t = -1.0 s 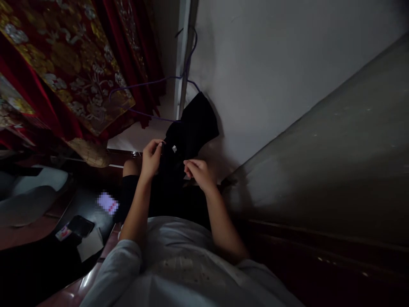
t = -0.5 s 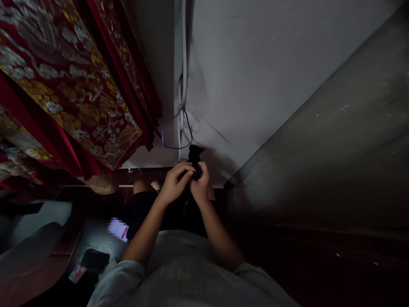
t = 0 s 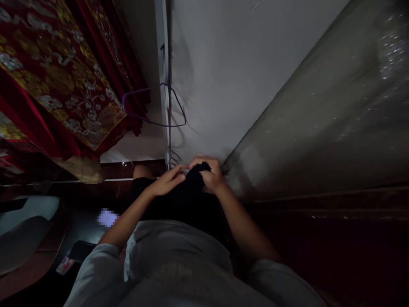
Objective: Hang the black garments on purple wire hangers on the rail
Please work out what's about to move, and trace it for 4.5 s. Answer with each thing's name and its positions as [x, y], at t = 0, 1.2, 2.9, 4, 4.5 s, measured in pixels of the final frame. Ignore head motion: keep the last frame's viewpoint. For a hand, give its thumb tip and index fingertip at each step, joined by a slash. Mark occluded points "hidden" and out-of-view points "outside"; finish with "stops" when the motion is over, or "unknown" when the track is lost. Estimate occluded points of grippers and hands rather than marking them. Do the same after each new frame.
black garment: [190, 183] [173, 157] [174, 138] [136, 181] [165, 129]
purple wire hanger: [163, 98] [163, 98] [170, 86] [126, 140] [158, 71]
left hand: [186, 177]/[190, 176] [136, 146]/[132, 153] [141, 97]/[139, 87] [125, 153]/[130, 157] [147, 123]/[149, 117]
right hand: [197, 170]/[189, 171] [199, 125]/[208, 130] [226, 106]/[211, 116] [182, 150]/[178, 134] [227, 69]/[217, 86]

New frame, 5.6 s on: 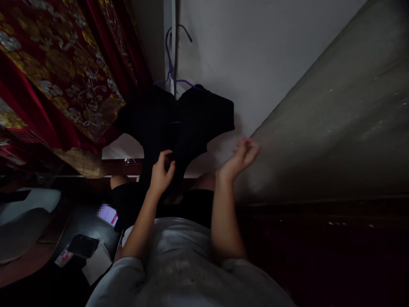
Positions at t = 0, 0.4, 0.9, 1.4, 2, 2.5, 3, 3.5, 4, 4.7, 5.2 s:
black garment: [174, 132] [173, 131] [174, 132] [172, 132] [171, 132] [170, 129] [174, 135] [166, 127] [177, 148] [176, 168] [169, 156]
left hand: [174, 162]/[172, 153] [176, 167]/[167, 155] [179, 167]/[175, 159] [179, 170]/[178, 170] [178, 170]/[178, 170] [178, 169]/[177, 171] [177, 129]/[178, 119] [113, 91]/[116, 97] [149, 146]/[150, 149] [167, 149]/[178, 156] [152, 169]/[148, 171]
right hand: [239, 145]/[235, 146] [168, 168]/[173, 164] [178, 162]/[177, 165] [192, 143]/[194, 148] [177, 165]/[180, 168] [177, 138]/[179, 144] [178, 99]/[180, 110] [169, 131]/[172, 138] [186, 147]/[188, 153] [177, 151]/[176, 155] [187, 109]/[185, 112]

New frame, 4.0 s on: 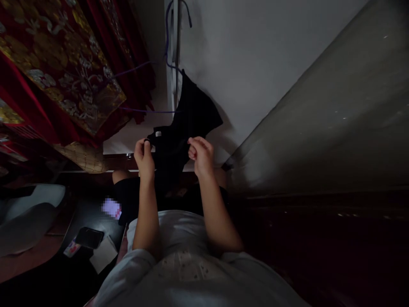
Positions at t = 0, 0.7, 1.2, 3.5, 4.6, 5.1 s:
black garment: [179, 141] [178, 161] [170, 150] [177, 132] [147, 165] [172, 133]
purple wire hanger: [165, 75] [165, 75] [165, 75] [167, 62] [156, 116] [193, 64]
left hand: [150, 140]/[151, 142] [169, 142]/[180, 149] [153, 163]/[149, 165] [142, 78]/[141, 76] [181, 114]/[173, 113] [128, 102]/[133, 111]
right hand: [188, 139]/[190, 145] [179, 143]/[178, 148] [189, 99]/[186, 102] unknown

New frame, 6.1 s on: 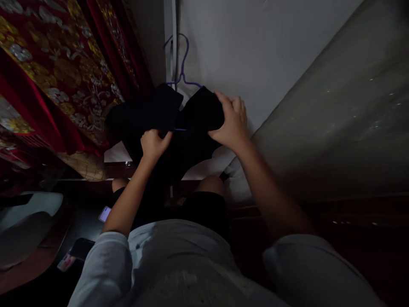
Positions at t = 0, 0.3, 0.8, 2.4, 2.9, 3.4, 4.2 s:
black garment: [176, 136] [174, 138] [171, 131] [181, 139] [168, 129] [182, 146] [186, 161]
left hand: [171, 128]/[163, 139] [171, 128]/[165, 133] [169, 144]/[166, 154] [185, 119]/[180, 109] [128, 84]/[135, 93] [147, 152]/[150, 158] [173, 163]/[171, 161]
right hand: [208, 128]/[214, 91] [205, 132]/[211, 100] [180, 140]/[180, 147] [183, 96]/[182, 107] [178, 123]/[179, 130] [187, 149]/[187, 154] [182, 123]/[180, 124]

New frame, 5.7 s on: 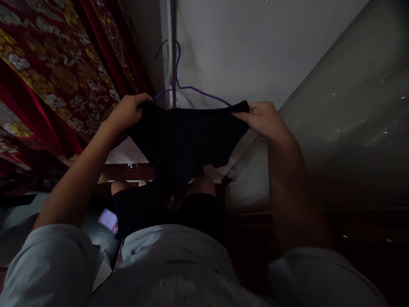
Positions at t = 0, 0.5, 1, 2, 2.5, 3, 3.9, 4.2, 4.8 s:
black garment: [179, 141] [183, 147] [185, 138] [152, 171] [169, 136] [170, 140] [170, 139] [170, 136] [168, 135]
purple wire hanger: [177, 90] [174, 89] [174, 82] [132, 140] [160, 81] [163, 97] stops
left hand: [143, 111]/[154, 102] [154, 95]/[157, 81] [144, 102]/[140, 104] [128, 148]/[135, 149] [157, 138]/[159, 123] [168, 156]/[170, 149] [170, 161]/[169, 157] [172, 171]/[165, 163] [175, 172]/[177, 169]

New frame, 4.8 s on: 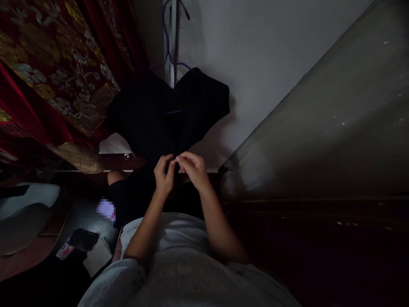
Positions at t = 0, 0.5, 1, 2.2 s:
black garment: [167, 121] [168, 121] [163, 123] [177, 128]
left hand: [174, 161]/[176, 158] [174, 161]/[175, 160] [176, 164]/[175, 168] [135, 149]/[137, 152]
right hand: [176, 157]/[178, 164] [173, 160]/[174, 166] [178, 101]/[179, 118] [181, 147]/[183, 154]

